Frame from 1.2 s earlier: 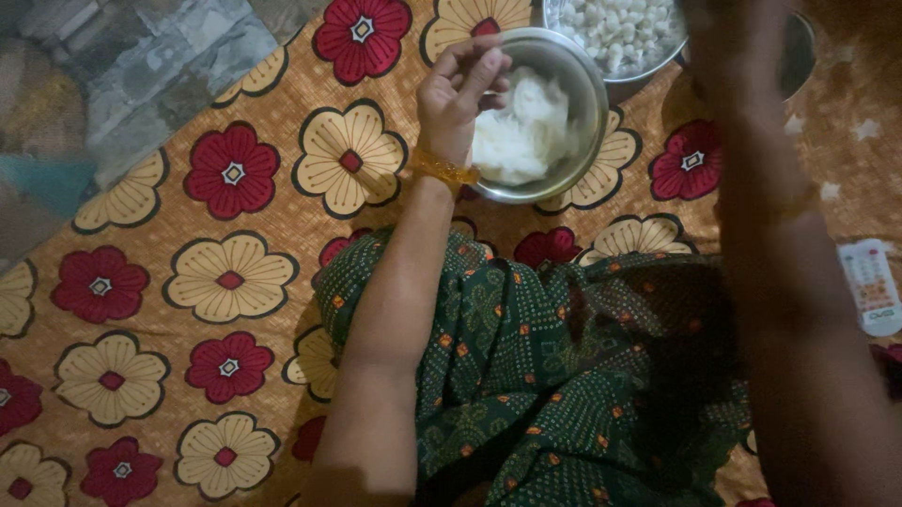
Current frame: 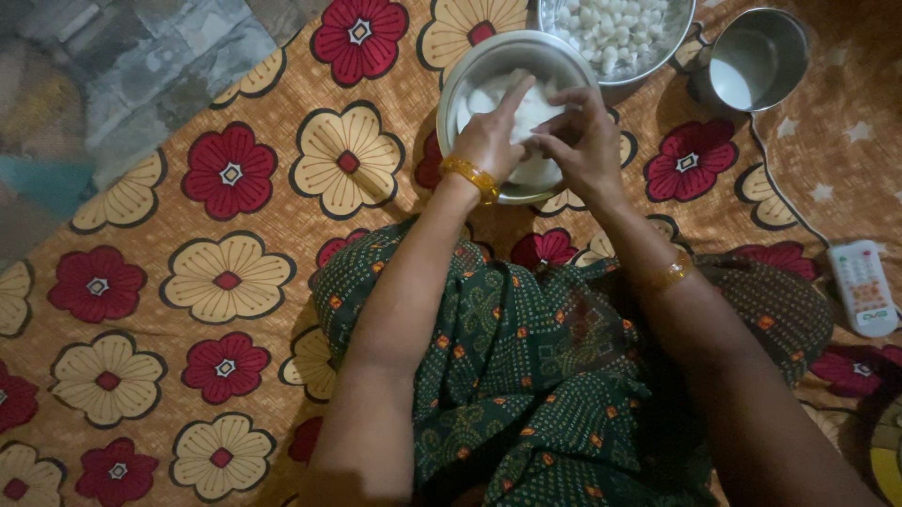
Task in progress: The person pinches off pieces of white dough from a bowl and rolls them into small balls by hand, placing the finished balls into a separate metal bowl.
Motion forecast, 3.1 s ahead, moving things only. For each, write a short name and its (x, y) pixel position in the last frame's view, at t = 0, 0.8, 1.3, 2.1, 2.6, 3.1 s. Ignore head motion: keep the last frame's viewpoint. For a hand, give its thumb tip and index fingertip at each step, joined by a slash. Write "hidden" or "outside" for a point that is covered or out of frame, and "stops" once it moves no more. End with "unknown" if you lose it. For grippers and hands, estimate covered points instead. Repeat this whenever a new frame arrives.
left hand: (530, 152)/(527, 74) (518, 103)/(523, 52) (555, 121)/(559, 80) (550, 112)/(554, 91) (554, 114)/(555, 96) (557, 119)/(556, 102)
right hand: (535, 137)/(558, 102) (586, 104)/(595, 85) (577, 111)/(579, 100) (562, 113)/(568, 98) (573, 113)/(577, 102) (571, 109)/(583, 98)

